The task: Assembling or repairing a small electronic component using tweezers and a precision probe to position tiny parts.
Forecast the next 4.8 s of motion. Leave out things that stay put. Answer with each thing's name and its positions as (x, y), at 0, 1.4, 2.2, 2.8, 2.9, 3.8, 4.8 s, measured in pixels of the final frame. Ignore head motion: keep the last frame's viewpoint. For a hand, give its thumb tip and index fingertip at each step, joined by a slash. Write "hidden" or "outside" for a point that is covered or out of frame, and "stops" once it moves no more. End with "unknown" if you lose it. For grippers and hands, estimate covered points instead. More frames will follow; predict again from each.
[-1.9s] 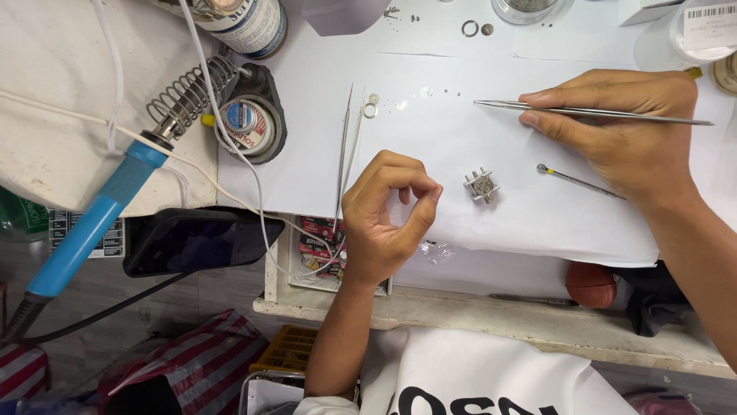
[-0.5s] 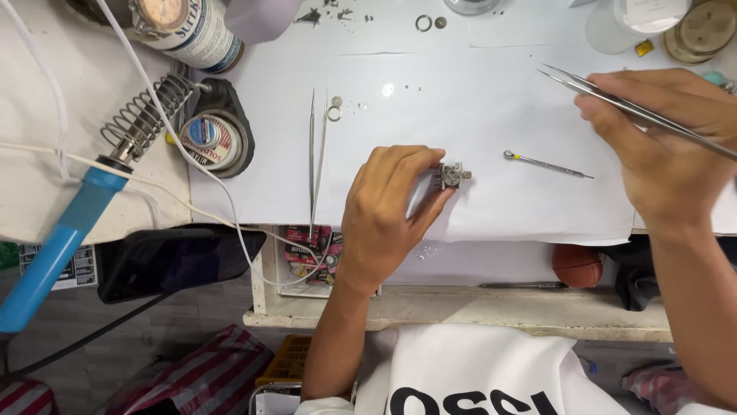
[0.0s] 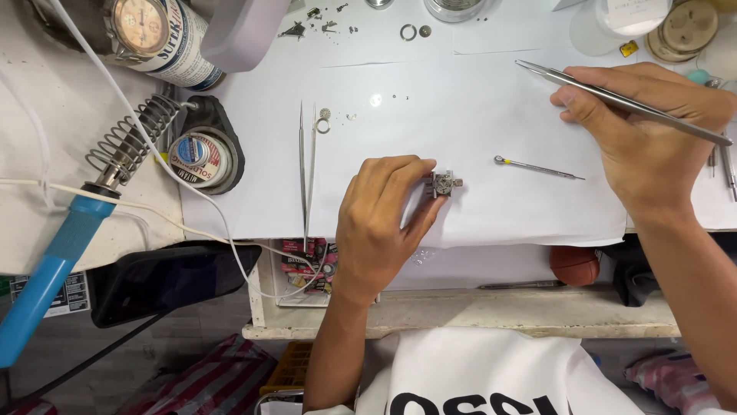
steel tweezers: (624, 103) (621, 150) (600, 161) (543, 254) (535, 258) (540, 128) (394, 41)
right hand: (555, 82)/(577, 70) (559, 124)/(582, 118) (554, 131)/(562, 132) (523, 224)/(510, 236) (513, 232)/(502, 241) (483, 121)/(495, 109) (345, 52)/(351, 42)

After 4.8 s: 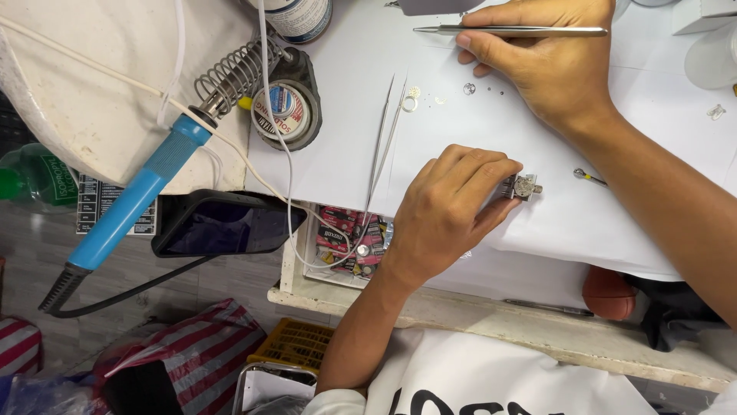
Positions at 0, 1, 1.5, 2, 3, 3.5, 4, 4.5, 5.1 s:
steel tweezers: (511, 31) (529, 33) (533, 35) (532, 33) (650, 262) (666, 271) (644, 257) (635, 258) (631, 257)
right hand: (456, 33)/(465, 24) (470, 33)/(481, 29) (473, 34)/(485, 28) (474, 32)/(485, 27) (629, 263)/(618, 230) (631, 276)/(622, 246) (615, 225)/(618, 231) (616, 226)/(609, 232) (618, 225)/(605, 232)

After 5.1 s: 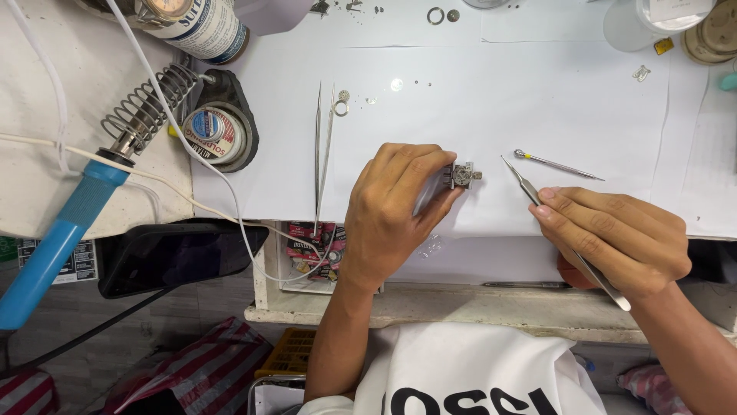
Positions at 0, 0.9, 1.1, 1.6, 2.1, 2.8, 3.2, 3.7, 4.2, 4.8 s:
steel tweezers: (565, 234) (538, 256) (536, 257) (556, 254) (580, 190) (571, 239) (569, 239) (567, 238) (572, 241) (576, 241)
right hand: (550, 204)/(540, 212) (522, 230)/(513, 235) (523, 229)/(509, 234) (526, 227)/(530, 227) (536, 186)/(556, 172) (506, 197)/(518, 206) (506, 195)/(516, 205) (506, 196)/(516, 205) (507, 195)/(518, 206) (509, 196)/(522, 205)

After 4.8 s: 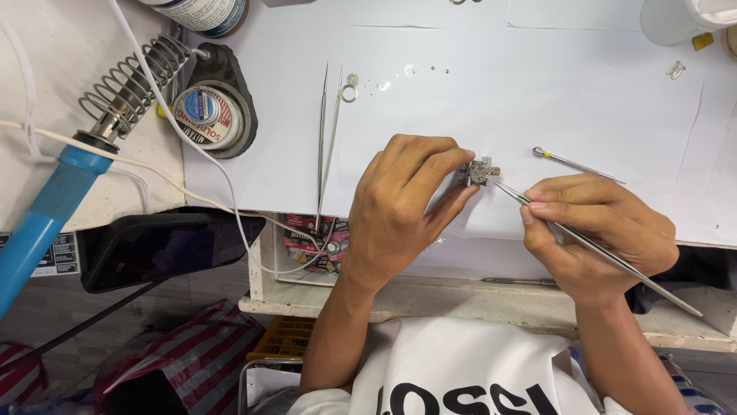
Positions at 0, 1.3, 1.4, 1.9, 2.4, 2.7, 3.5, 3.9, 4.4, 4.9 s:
steel tweezers: (595, 248) (596, 248) (603, 249) (594, 248) (616, 260) (605, 263) (601, 262) stops
right hand: (525, 196)/(540, 206) (526, 196)/(541, 207) (528, 198)/(544, 207) (525, 196)/(538, 208) (544, 215)/(567, 221) (539, 217)/(557, 222) stops

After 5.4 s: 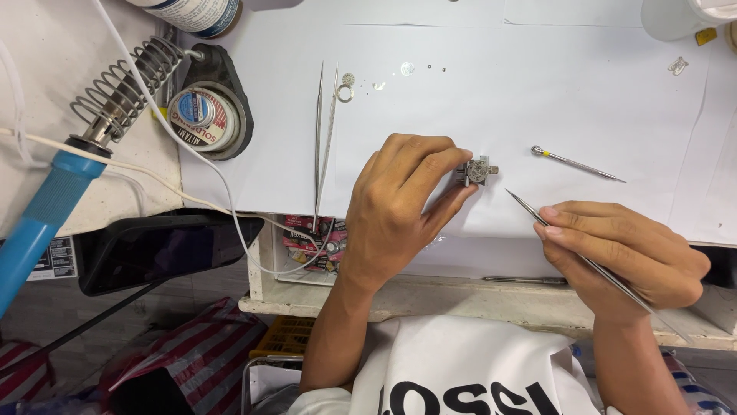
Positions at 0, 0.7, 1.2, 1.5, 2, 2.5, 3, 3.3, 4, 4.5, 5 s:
steel tweezers: (599, 266) (688, 210) (709, 99) (645, 34) (622, 43) (621, 48) (619, 48) (621, 49) (619, 113) (599, 117) (634, 100)
right hand: (538, 217)/(553, 226) (634, 180)/(668, 176) (641, 52)/(662, 48) outside outside (592, 1)/outside outside (592, 2)/outside (591, 75)/(591, 71) (593, 58)/(575, 70) (600, 51)/(605, 47)

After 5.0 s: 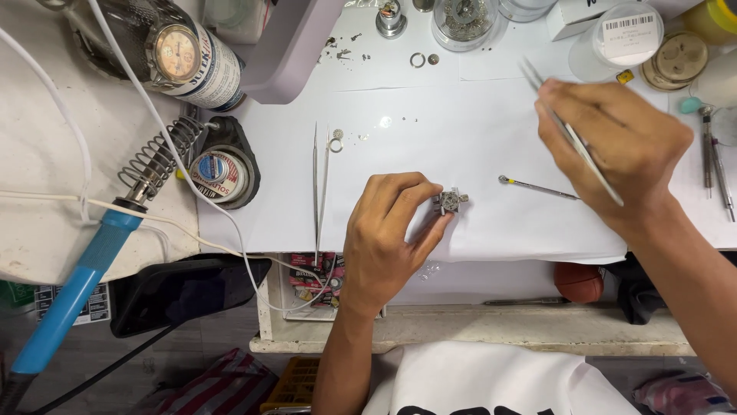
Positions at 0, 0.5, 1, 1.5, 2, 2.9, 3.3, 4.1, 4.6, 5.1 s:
steel tweezers: (572, 133) (554, 92) (553, 96) (554, 96) (561, 98) (561, 101) (577, 121) (549, 139) (563, 100) (562, 103)
right hand: (538, 97)/(541, 94) (529, 63)/(535, 53) (530, 64)/(533, 58) (532, 63)/(533, 58) (535, 65)/(536, 60) (534, 72)/(534, 68) (535, 88)/(543, 85) (529, 106)/(526, 106) (541, 76)/(544, 69) (538, 78)/(537, 70)

